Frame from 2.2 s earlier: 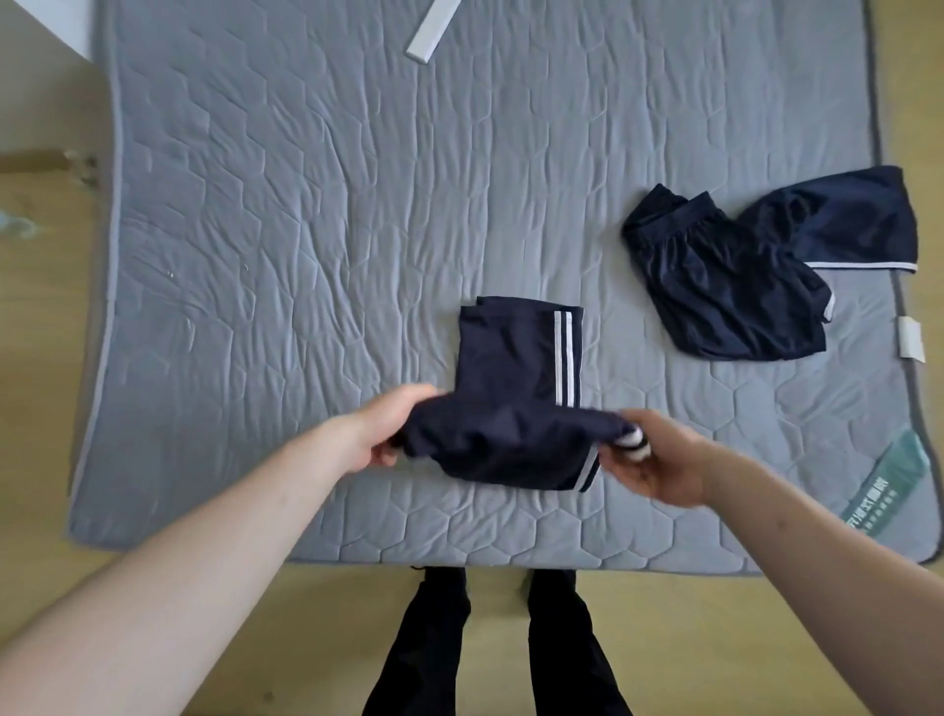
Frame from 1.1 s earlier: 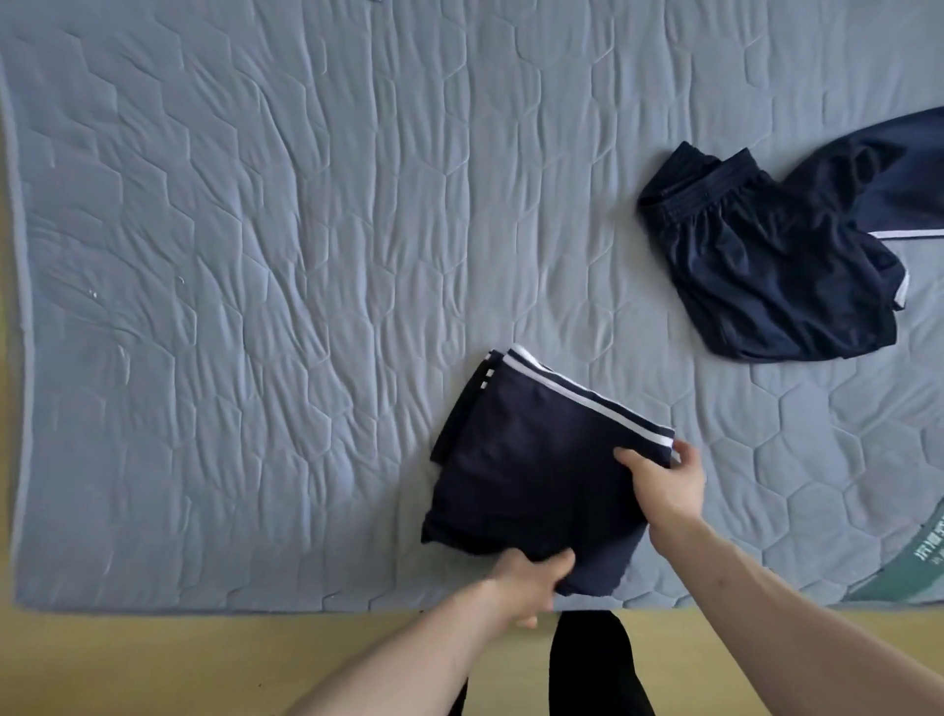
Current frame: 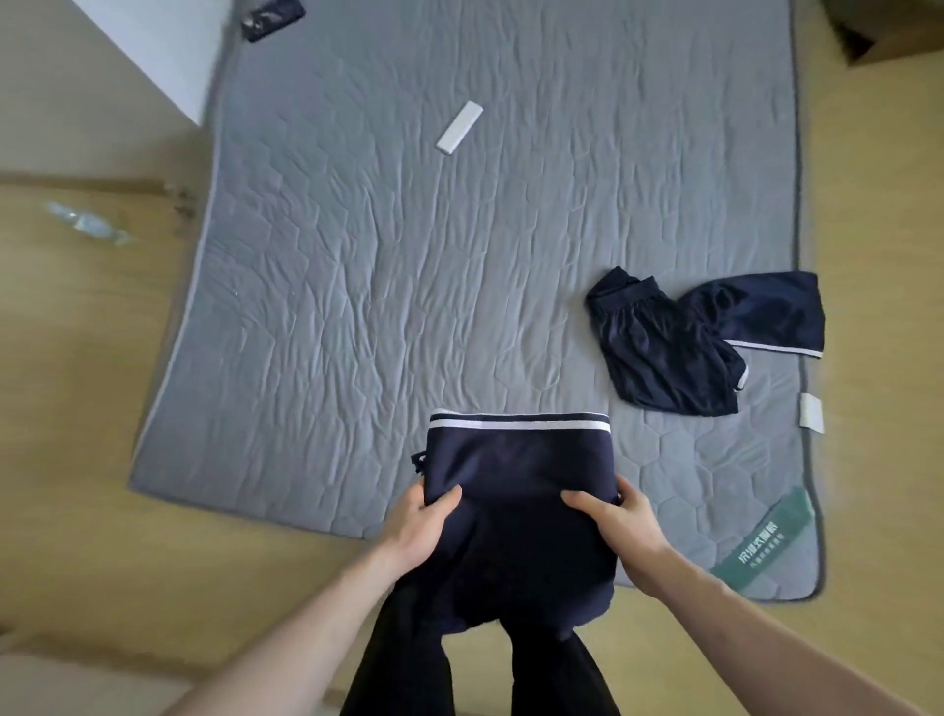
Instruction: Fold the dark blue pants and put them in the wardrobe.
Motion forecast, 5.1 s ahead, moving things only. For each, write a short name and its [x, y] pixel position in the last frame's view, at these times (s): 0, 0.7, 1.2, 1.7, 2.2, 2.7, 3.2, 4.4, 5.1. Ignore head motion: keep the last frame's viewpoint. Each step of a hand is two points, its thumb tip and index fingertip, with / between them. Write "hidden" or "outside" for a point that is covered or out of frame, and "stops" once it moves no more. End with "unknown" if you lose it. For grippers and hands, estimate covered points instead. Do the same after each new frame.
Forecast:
dark blue pants with white stripes: [516, 517] outside hidden hidden hidden hidden hidden hidden hidden
left hand: [463, 490]/[464, 484] outside outside unknown
right hand: [562, 494]/[576, 480] outside/[50, 590] outside outside unknown

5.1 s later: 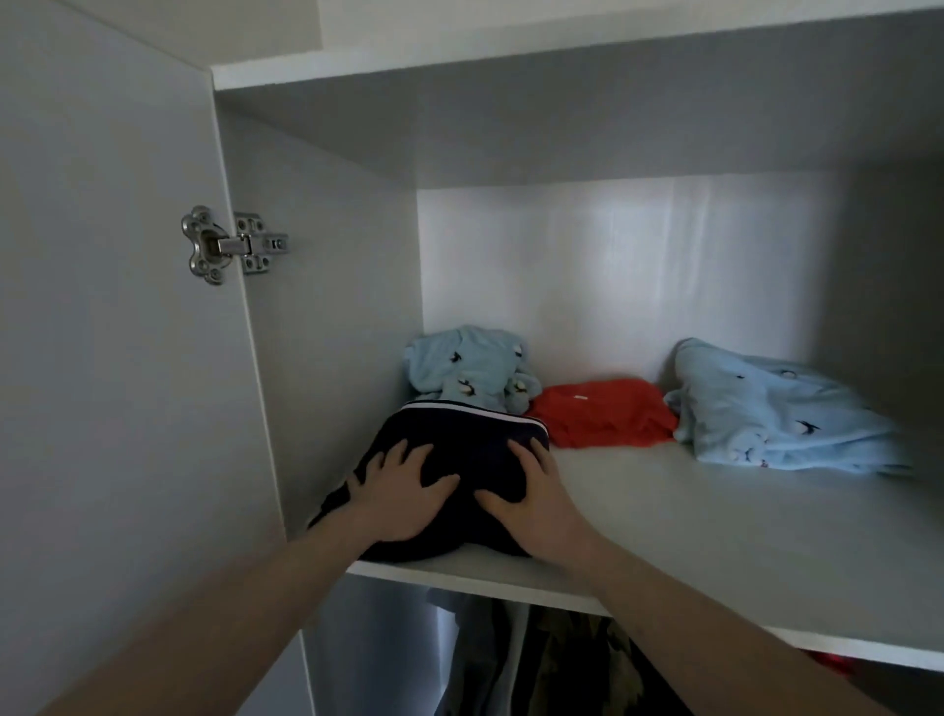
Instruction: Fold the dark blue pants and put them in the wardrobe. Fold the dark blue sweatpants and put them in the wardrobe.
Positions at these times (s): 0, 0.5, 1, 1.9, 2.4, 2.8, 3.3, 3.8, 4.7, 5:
dark blue pants with white stripes: [450, 475] [444, 446] [444, 447] [428, 457] [433, 516] hidden hidden hidden hidden hidden
left hand: [457, 471]/[427, 442] [440, 455]/[421, 442] [435, 456]/[438, 433] [433, 466]/[429, 435] outside unknown
right hand: [476, 492]/[512, 442] [463, 468]/[493, 426] [466, 475]/[493, 429] [498, 551]/[546, 487] outside unknown

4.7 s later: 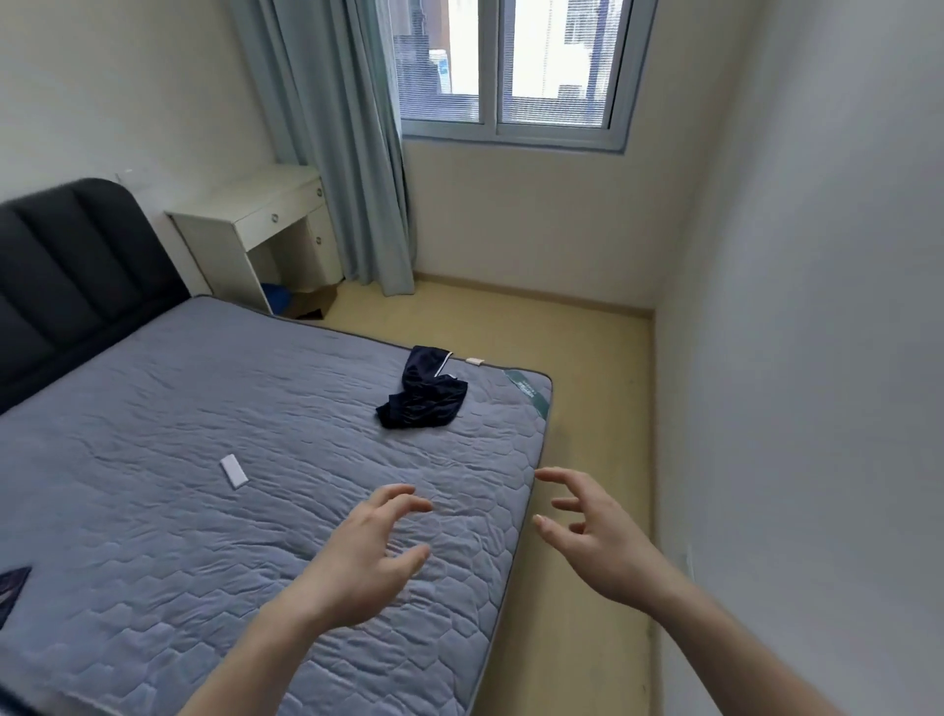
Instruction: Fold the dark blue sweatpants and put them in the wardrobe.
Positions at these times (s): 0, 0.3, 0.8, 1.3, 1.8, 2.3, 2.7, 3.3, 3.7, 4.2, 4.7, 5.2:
shiny dark blue sweatpants with white stripes: [425, 394] [425, 394] [425, 394] [425, 394] [425, 394] [421, 393] [438, 394] [459, 404] [460, 411] [442, 370] [378, 242] [336, 185]
left hand: [429, 543]/[436, 505] [422, 461]/[423, 437] [457, 345]/[455, 336] [430, 346]/[428, 335] [435, 403]/[432, 396] [420, 441]/[424, 430] [432, 425]/[424, 413] [454, 446]/[450, 425] [460, 446]/[463, 450] [430, 393]/[432, 393] [314, 216]/[319, 215] [282, 124]/[267, 132]
right hand: [535, 515]/[533, 472] [512, 425]/[508, 398] [526, 327]/[522, 311] [487, 312]/[479, 309] [455, 369]/[447, 362] [429, 399]/[422, 382] [487, 401]/[481, 404] [514, 433]/[495, 427] [512, 425]/[505, 428] [478, 355]/[475, 359] [386, 183]/[374, 183] [367, 110]/[357, 117]

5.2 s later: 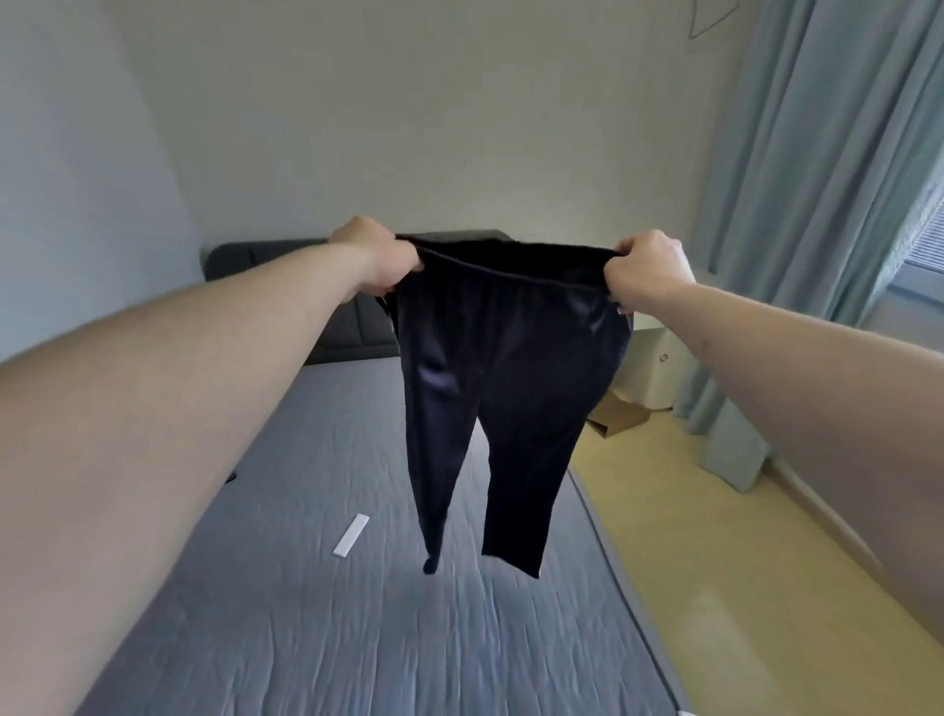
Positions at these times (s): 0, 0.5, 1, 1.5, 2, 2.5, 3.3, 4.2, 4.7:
shiny dark blue sweatpants with white stripes: [494, 376] [477, 482] [475, 456] [467, 425] outside outside outside outside outside
left hand: [422, 264]/[404, 268] [403, 392]/[375, 392] [375, 314]/[378, 317] [372, 394]/[379, 385] outside outside outside outside [448, 715]/[407, 698]
right hand: [637, 277]/[617, 282] [589, 378]/[585, 395] [580, 302]/[558, 296] [571, 368]/[551, 356] outside outside outside outside outside

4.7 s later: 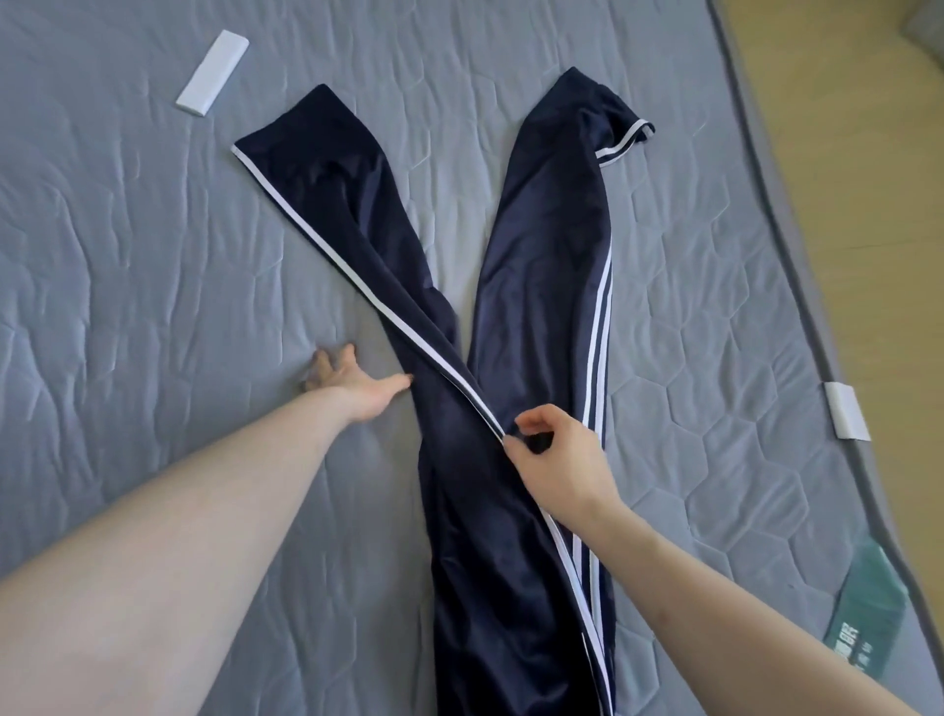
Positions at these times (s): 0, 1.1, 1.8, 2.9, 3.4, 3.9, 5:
shiny dark blue sweatpants with white stripes: [501, 406] [518, 371] [522, 334] [529, 335] [525, 396] [528, 433] [508, 542]
left hand: [414, 372]/[345, 344] [442, 351]/[335, 342] [444, 350]/[336, 338] [444, 347]/[332, 334] [445, 360]/[341, 339] [412, 547]/[390, 526] outside
right hand: [510, 436]/[516, 426] [443, 291]/[442, 256] [466, 235]/[474, 208] [596, 65]/[613, 87] [597, 327]/[601, 348] [553, 578]/[581, 572] outside

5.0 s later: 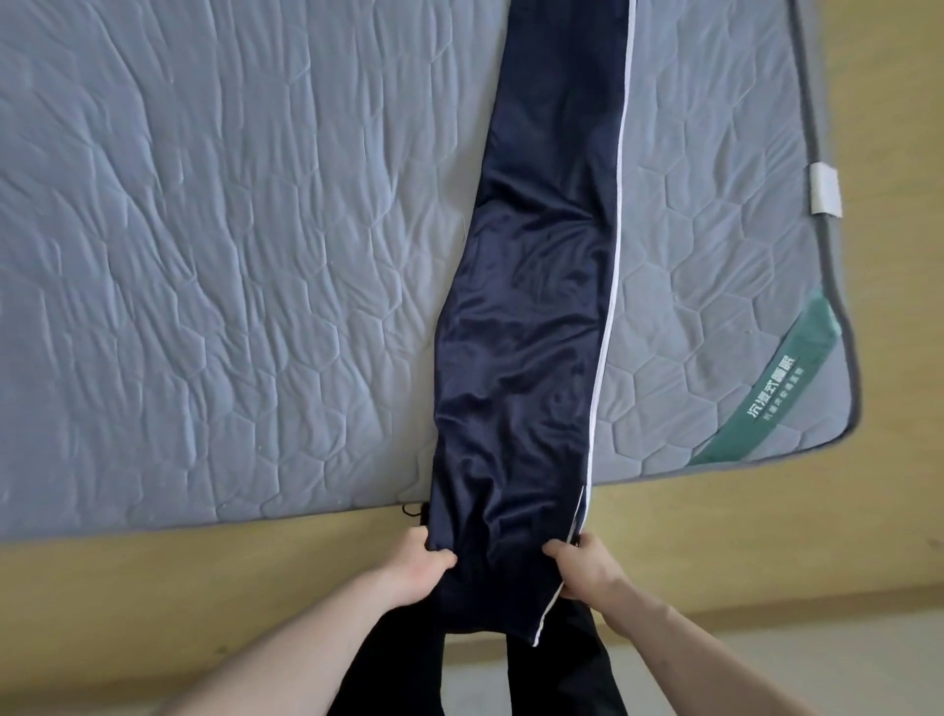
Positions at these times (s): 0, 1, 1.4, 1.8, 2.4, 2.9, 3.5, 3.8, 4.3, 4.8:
shiny dark blue sweatpants with white stripes: [524, 303] [549, 189] [551, 187] [529, 317] [533, 296] [532, 242] [532, 327] [543, 378] [534, 386] [468, 553]
left hand: [452, 561]/[451, 559] [484, 224]/[457, 216] [484, 308]/[462, 317] [462, 472]/[432, 469] [461, 301]/[455, 336] [485, 277]/[446, 278] [563, 415]/[540, 420] [522, 372]/[508, 367] [483, 347]/[481, 338] [327, 523]/[333, 491]
right hand: [547, 552]/[546, 551] [608, 243]/[646, 242] [574, 328]/[585, 331] [580, 476]/[580, 477] [632, 327]/[620, 346] [586, 316]/[591, 329] [573, 362]/[595, 364] [597, 393]/[634, 390] [578, 388]/[607, 381] [592, 522]/[624, 467]

